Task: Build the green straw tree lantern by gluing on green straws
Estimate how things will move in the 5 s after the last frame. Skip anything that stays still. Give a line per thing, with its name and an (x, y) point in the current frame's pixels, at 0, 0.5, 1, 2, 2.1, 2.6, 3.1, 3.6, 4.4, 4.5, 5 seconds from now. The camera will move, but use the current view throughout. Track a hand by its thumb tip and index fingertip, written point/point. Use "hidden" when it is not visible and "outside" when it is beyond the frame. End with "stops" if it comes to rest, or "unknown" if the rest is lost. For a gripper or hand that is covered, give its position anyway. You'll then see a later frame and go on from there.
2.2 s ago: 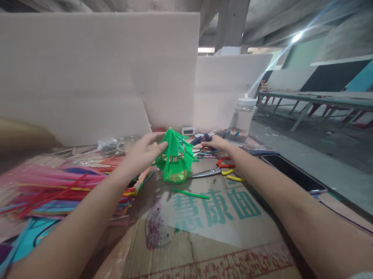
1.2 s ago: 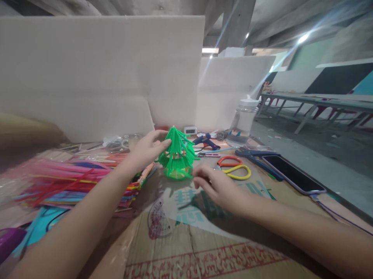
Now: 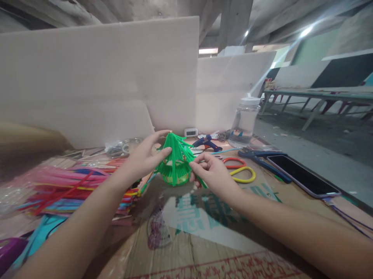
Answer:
short green straw: (194, 170) (193, 168) (191, 169) (190, 172) (189, 173) (185, 173) (185, 174) (186, 178) stops
left hand: (171, 148)/(171, 133) (173, 150)/(173, 134) (173, 150)/(173, 134) (172, 150)/(173, 136) (177, 153)/(174, 136) (178, 155)/(175, 136) (180, 155)/(176, 137) (183, 158)/(179, 139) stops
right hand: (188, 162)/(195, 166) (187, 161)/(194, 166) (186, 163)/(194, 164) (184, 166)/(187, 171) (183, 167)/(187, 172) (191, 148)/(190, 152) (184, 151)/(182, 155) (187, 158)/(187, 161) stops

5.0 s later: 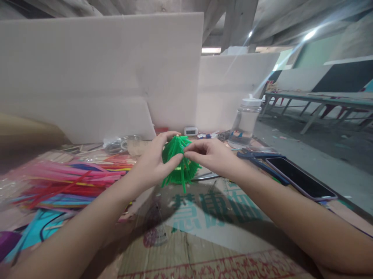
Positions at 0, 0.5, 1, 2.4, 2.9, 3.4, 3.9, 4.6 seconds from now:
short green straw: (183, 176) (182, 177) (183, 176) (182, 170) (182, 169) (185, 170) (184, 170) (184, 167)
left hand: (181, 155)/(180, 136) (180, 154)/(180, 137) (181, 153)/(180, 136) (178, 151)/(175, 132) (177, 149)/(174, 131) (179, 152)/(176, 131) (180, 153)/(177, 131) (173, 145)/(169, 127)
right hand: (185, 155)/(184, 159) (184, 156)/(184, 160) (184, 156)/(184, 160) (196, 141)/(198, 140) (200, 136)/(194, 137) (185, 154)/(185, 151) (186, 148)/(183, 149) (185, 159)/(190, 167)

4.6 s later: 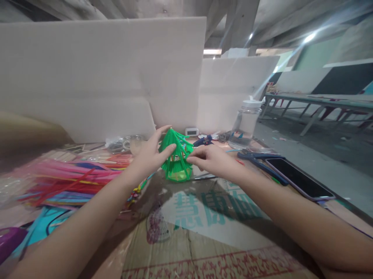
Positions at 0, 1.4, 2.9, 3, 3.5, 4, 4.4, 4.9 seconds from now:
short green straw: (186, 167) (185, 175) (183, 170) (183, 170) (183, 170) (183, 170) (187, 168) (189, 167)
left hand: (176, 145)/(171, 127) (182, 151)/(176, 130) (163, 132)/(161, 136) (166, 137)/(165, 130) (171, 141)/(169, 125) (164, 133)/(166, 130) (168, 141)/(171, 140) (165, 135)/(165, 132)
right hand: (188, 158)/(193, 166) (179, 161)/(190, 169) (196, 145)/(197, 150) (195, 147)/(198, 152) (189, 150)/(193, 158) (185, 157)/(188, 161) (190, 155)/(190, 160) (191, 153)/(191, 157)

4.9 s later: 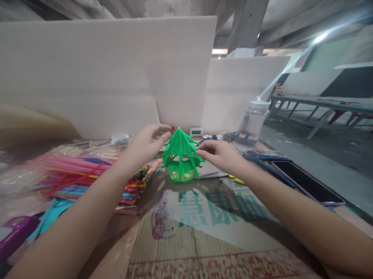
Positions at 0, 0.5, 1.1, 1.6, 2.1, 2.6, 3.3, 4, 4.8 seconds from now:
short green straw: (195, 167) (191, 170) (188, 171) (188, 173) (192, 173) (189, 171) (183, 169) (183, 169) (193, 176)
scissors with red and yellow handles: (226, 176) (226, 176) (226, 176) (226, 176) (226, 176) (226, 176) (229, 174) (240, 161) (242, 177)
left hand: (172, 134)/(172, 130) (178, 139)/(179, 131) (187, 149)/(182, 126) (188, 149)/(184, 128) (187, 148)/(184, 129) (178, 139)/(181, 129) (178, 139)/(179, 132) (177, 138)/(178, 130) (186, 146)/(189, 133)
right hand: (197, 152)/(197, 157) (194, 158)/(195, 162) (188, 161)/(191, 167) (185, 163)/(195, 171) (186, 162)/(195, 170) (206, 166)/(205, 168) (237, 177)/(221, 171) (239, 174)/(228, 163) (240, 189)/(232, 181)

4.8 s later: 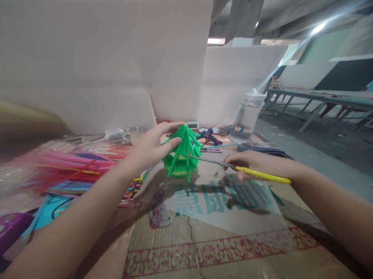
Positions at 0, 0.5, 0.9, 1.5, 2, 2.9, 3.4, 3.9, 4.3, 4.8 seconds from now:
green straw tree lantern: (183, 152) (184, 152) (184, 152) (184, 154) (183, 152) (176, 149) (174, 150) (175, 147) (176, 145) (175, 150)
short green straw: (188, 168) (188, 170) (187, 173) (188, 172) (183, 172) (139, 236) stops
scissors with red and yellow handles: (236, 167) (237, 169) (235, 170) (235, 170) (232, 170) (225, 174) (222, 176) (222, 173) (234, 168) (252, 182)
left hand: (181, 139)/(184, 125) (182, 139)/(185, 126) (182, 140)/(186, 126) (182, 141)/(186, 127) (181, 138)/(184, 124) (169, 129)/(172, 122) (170, 129)/(171, 120) (169, 130)/(171, 123) (170, 127)/(174, 127) (173, 126)/(178, 126)
right hand: (234, 179)/(227, 172) (232, 182)/(226, 175) (231, 185)/(226, 177) (231, 183)/(226, 176) (225, 180)/(225, 179) unknown

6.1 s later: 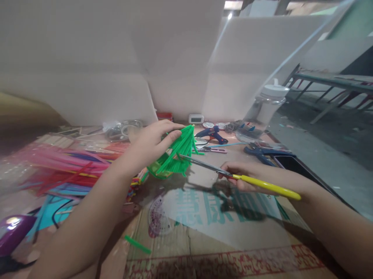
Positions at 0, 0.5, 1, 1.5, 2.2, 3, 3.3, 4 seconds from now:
scissors with red and yellow handles: (235, 177) (236, 179) (235, 175) (231, 175) (231, 177) (230, 177) (228, 181) (214, 186)
left hand: (182, 132)/(188, 129) (183, 133)/(188, 129) (183, 135)/(188, 131) (181, 133)/(186, 130) (180, 131)/(185, 129) (180, 131)/(185, 128) (179, 131)/(185, 128) (170, 132)/(173, 128)
right hand: (234, 188)/(227, 183) (235, 191)/(223, 185) (231, 187)/(222, 181) (227, 187)/(219, 182) (227, 188)/(219, 183) (224, 192)/(218, 184) (220, 194)/(216, 187) (222, 187)/(207, 179)

